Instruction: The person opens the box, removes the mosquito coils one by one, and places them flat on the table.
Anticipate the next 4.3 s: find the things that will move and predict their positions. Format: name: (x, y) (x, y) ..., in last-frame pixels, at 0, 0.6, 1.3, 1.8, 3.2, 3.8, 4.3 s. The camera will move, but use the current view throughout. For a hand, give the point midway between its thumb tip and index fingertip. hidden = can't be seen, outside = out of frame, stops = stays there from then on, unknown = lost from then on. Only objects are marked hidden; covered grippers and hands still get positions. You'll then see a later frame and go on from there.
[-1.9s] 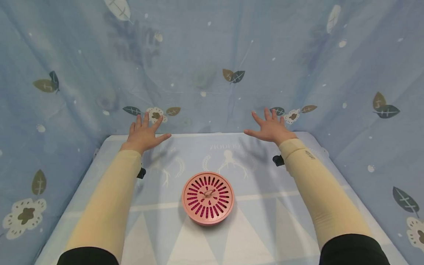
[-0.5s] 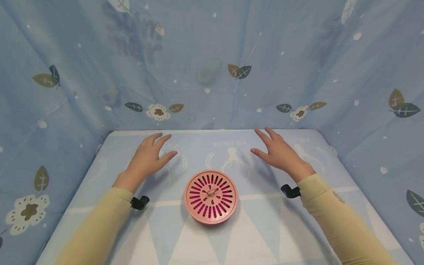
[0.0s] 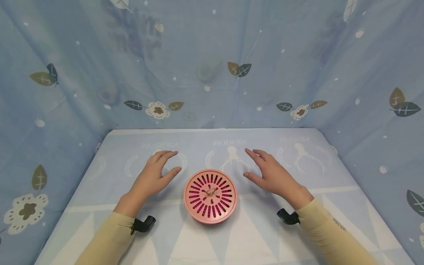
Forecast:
pink slotted round lid: (211, 195) (211, 195) (213, 195) (213, 195) (175, 168) (157, 164) (155, 165)
left hand: (176, 161) (194, 178) (206, 191) (208, 191) (169, 166) (151, 160) (147, 162)
right hand: (243, 162) (234, 190) (231, 199) stops

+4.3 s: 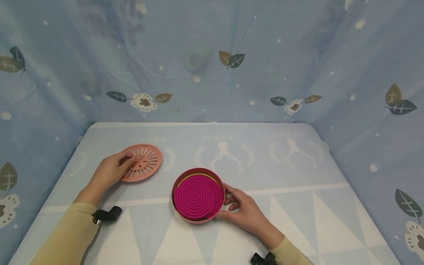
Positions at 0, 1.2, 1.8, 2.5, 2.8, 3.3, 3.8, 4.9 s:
left hand: (132, 159) (144, 168) (171, 191) (178, 197) stops
right hand: (217, 199) (218, 199) (218, 199) (218, 201) (218, 202) (220, 197) (217, 183) (206, 185)

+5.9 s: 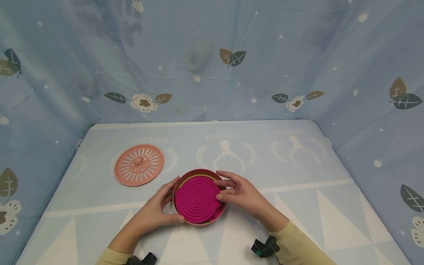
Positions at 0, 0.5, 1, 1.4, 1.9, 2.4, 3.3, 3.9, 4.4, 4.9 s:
magenta mosquito coil: (197, 199) (197, 199) (198, 199) (198, 198) (203, 188) (214, 171) (226, 152) (231, 145) (232, 143) (231, 140)
right hand: (215, 185) (215, 191) (214, 191) (216, 190) (222, 180) (231, 167) (241, 150) (245, 143) (244, 141) (244, 137)

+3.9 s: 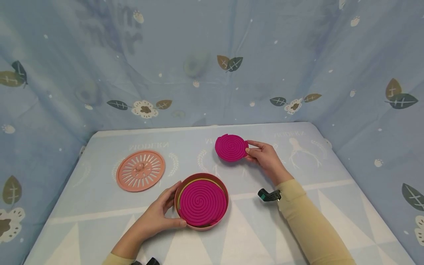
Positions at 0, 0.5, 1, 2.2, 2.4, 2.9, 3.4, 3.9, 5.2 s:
right hand: (245, 146) (244, 144) (243, 140) (242, 140) (244, 141) (245, 140) (246, 139) (242, 144) (219, 172)

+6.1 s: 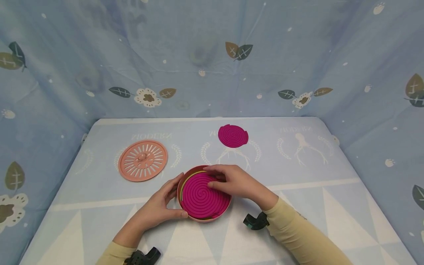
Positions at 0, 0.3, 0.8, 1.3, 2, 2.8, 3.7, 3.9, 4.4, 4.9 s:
magenta mosquito coil: (205, 194) (205, 195) (204, 195) (204, 195) (204, 195) (204, 195) (207, 189) (210, 184) (219, 167) (230, 157)
right hand: (204, 179) (204, 180) (204, 181) (205, 178) (211, 179) (215, 186) (220, 179) (223, 175) (233, 160) (244, 152)

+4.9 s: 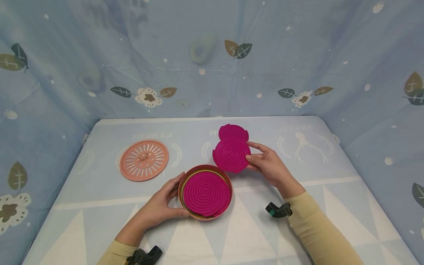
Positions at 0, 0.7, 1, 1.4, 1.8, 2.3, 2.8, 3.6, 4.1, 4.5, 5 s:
magenta mosquito coil: (231, 155) (247, 143) (250, 141) (254, 137) (258, 135) (263, 132) (268, 131) stops
right hand: (245, 150) (259, 140) (262, 138) (267, 135) (270, 133) (275, 131) (281, 131) (279, 131) (279, 131) (280, 132) (284, 133)

